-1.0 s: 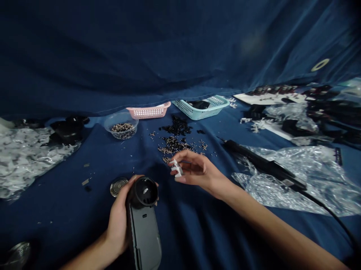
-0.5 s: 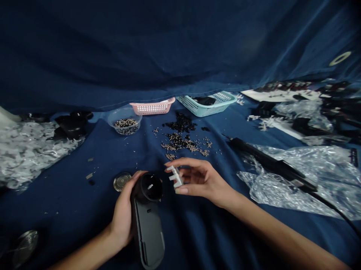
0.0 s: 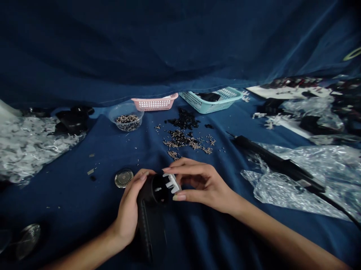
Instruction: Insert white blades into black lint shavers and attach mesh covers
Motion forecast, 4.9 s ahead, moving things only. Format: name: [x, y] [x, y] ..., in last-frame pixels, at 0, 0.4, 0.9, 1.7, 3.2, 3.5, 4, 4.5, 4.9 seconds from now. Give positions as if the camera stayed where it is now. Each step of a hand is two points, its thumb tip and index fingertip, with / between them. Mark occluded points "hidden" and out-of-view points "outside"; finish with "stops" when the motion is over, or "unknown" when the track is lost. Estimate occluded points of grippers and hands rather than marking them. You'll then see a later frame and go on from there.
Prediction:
black lint shaver: [152, 212] [152, 213] [152, 213] [153, 214] [156, 213] [156, 220] [158, 219] [159, 216] [150, 221]
white shaver blade: [172, 183] [168, 184] [166, 186] [165, 185] [167, 186] [166, 190] [169, 190] [172, 189] [183, 182]
left hand: [147, 173]/[155, 176] [147, 172]/[156, 176] [147, 172]/[156, 175] [148, 171]/[156, 174] [148, 172]/[158, 174] [147, 173]/[158, 176] [151, 172]/[164, 172] [154, 173]/[166, 176] [152, 172]/[167, 183]
right hand: [174, 201]/[165, 171] [172, 206]/[162, 174] [169, 204]/[159, 177] [169, 204]/[160, 176] [165, 200]/[163, 185] [164, 200]/[162, 185] [170, 201]/[160, 179] [174, 201]/[165, 182] [190, 187]/[176, 171]

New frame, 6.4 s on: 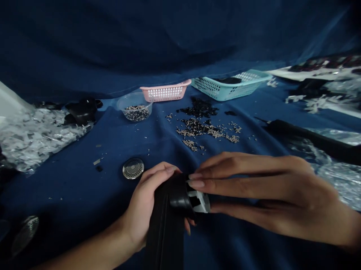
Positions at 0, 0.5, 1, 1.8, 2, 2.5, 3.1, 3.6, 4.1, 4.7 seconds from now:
black lint shaver: [167, 224] [164, 227] [158, 226] [90, 167] [96, 156] [142, 204] [163, 227] [165, 230] [184, 251] [171, 244]
white shaver blade: [199, 200] [199, 197] [190, 188] [82, 125] [86, 121] [145, 156] hidden hidden hidden hidden
round metal mesh cover: [133, 168] [133, 168] [133, 168] [133, 168] [133, 168] [213, 141] [185, 189] [183, 189] [188, 190] [195, 190]
left hand: [173, 166]/[181, 173] [175, 169]/[187, 175] [168, 164]/[189, 182] [68, 126]/[91, 120] [71, 124]/[95, 121] [128, 144]/[152, 160] [159, 166]/[176, 184] [161, 166]/[169, 169] [173, 194]/[172, 176] [159, 165]/[174, 176]
right hand: [213, 213]/[191, 188] [211, 210]/[194, 182] [250, 174]/[197, 174] [161, 204]/[155, 165] [129, 203]/[123, 166] [206, 158]/[198, 113] [190, 227]/[173, 170] [183, 231]/[176, 175] [208, 196]/[166, 156] [183, 238]/[172, 173]

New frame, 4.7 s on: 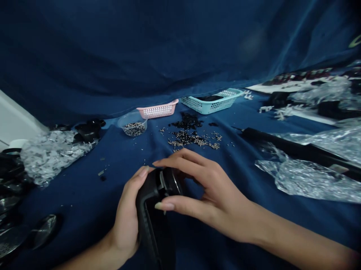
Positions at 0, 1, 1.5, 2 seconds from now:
round metal mesh cover: [171, 182] [167, 185] [172, 185] [170, 190]
left hand: [147, 166]/[159, 174] [150, 174]/[162, 176] [154, 171]/[169, 181] [155, 172]/[169, 181]
right hand: [157, 204]/[153, 170] [169, 204]/[151, 170] [171, 215]/[154, 170] [174, 218]/[152, 178]

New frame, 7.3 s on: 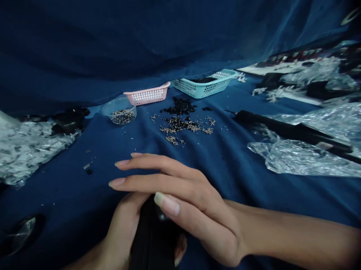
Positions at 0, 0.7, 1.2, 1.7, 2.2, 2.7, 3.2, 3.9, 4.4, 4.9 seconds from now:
black lint shaver: hidden [136, 220] [144, 212] [146, 205] [154, 189] [151, 185] [143, 160] [158, 168] [158, 187] [154, 191]
round metal mesh cover: [162, 212] [154, 172] [154, 169] [156, 169] [159, 149] [158, 150] [166, 137] [172, 136] [151, 168] [146, 163]
right hand: [159, 202]/[119, 182] [152, 205]/[145, 152] [153, 193]/[147, 157] [155, 196]/[144, 154] [160, 170]/[150, 142] [159, 156]/[149, 142] [168, 147]/[165, 125] [161, 156]/[162, 116] [146, 201]/[142, 123] [140, 190]/[138, 132]

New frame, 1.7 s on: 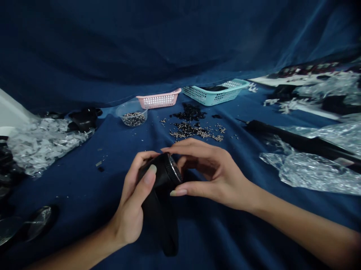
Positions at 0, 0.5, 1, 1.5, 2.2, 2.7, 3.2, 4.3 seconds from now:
black lint shaver: [162, 202] [168, 189] [165, 185] [158, 159] [173, 168] [175, 187] [170, 190] outside
round metal mesh cover: [173, 169] [174, 151] [172, 151] [183, 139] [187, 138] [167, 168] [161, 163] hidden
left hand: [150, 163]/[162, 158] [151, 150]/[188, 179] [157, 152]/[187, 188] [161, 123]/[177, 146] [190, 176]/[174, 146] [189, 191]/[171, 154] [189, 184]/[169, 149] outside
right hand: [171, 195]/[162, 154] [174, 171]/[165, 143] [174, 157]/[163, 143] [183, 149]/[180, 127] [178, 156]/[178, 119] [166, 198]/[163, 124] [157, 187]/[156, 132] [166, 172]/[157, 157]

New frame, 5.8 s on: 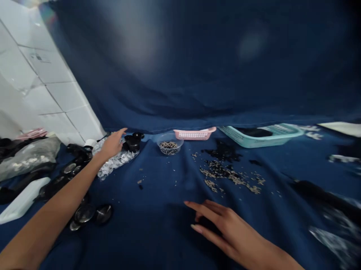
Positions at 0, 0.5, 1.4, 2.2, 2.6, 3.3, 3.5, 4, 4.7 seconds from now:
black lint shaver: [133, 141] [128, 132] [210, 236] [209, 229] [213, 244] [215, 244] [216, 245] [216, 241] [220, 243]
white shaver blade: hidden hidden hidden hidden hidden hidden hidden [134, 137] [198, 195]
left hand: [126, 141]/[126, 133] [134, 132]/[134, 125] [213, 223]/[212, 207] [187, 191]/[189, 192] [141, 141]/[138, 139] [140, 138]/[138, 137] [138, 146]/[135, 146] [140, 132]/[138, 135] [193, 192]/[193, 190]
right hand: [197, 226]/[184, 202] [203, 222]/[190, 201] [206, 226]/[199, 187] [201, 226]/[202, 188] [202, 236]/[195, 202] [202, 237]/[193, 200] [201, 236]/[192, 199] [202, 236]/[192, 199] [210, 218]/[210, 175]

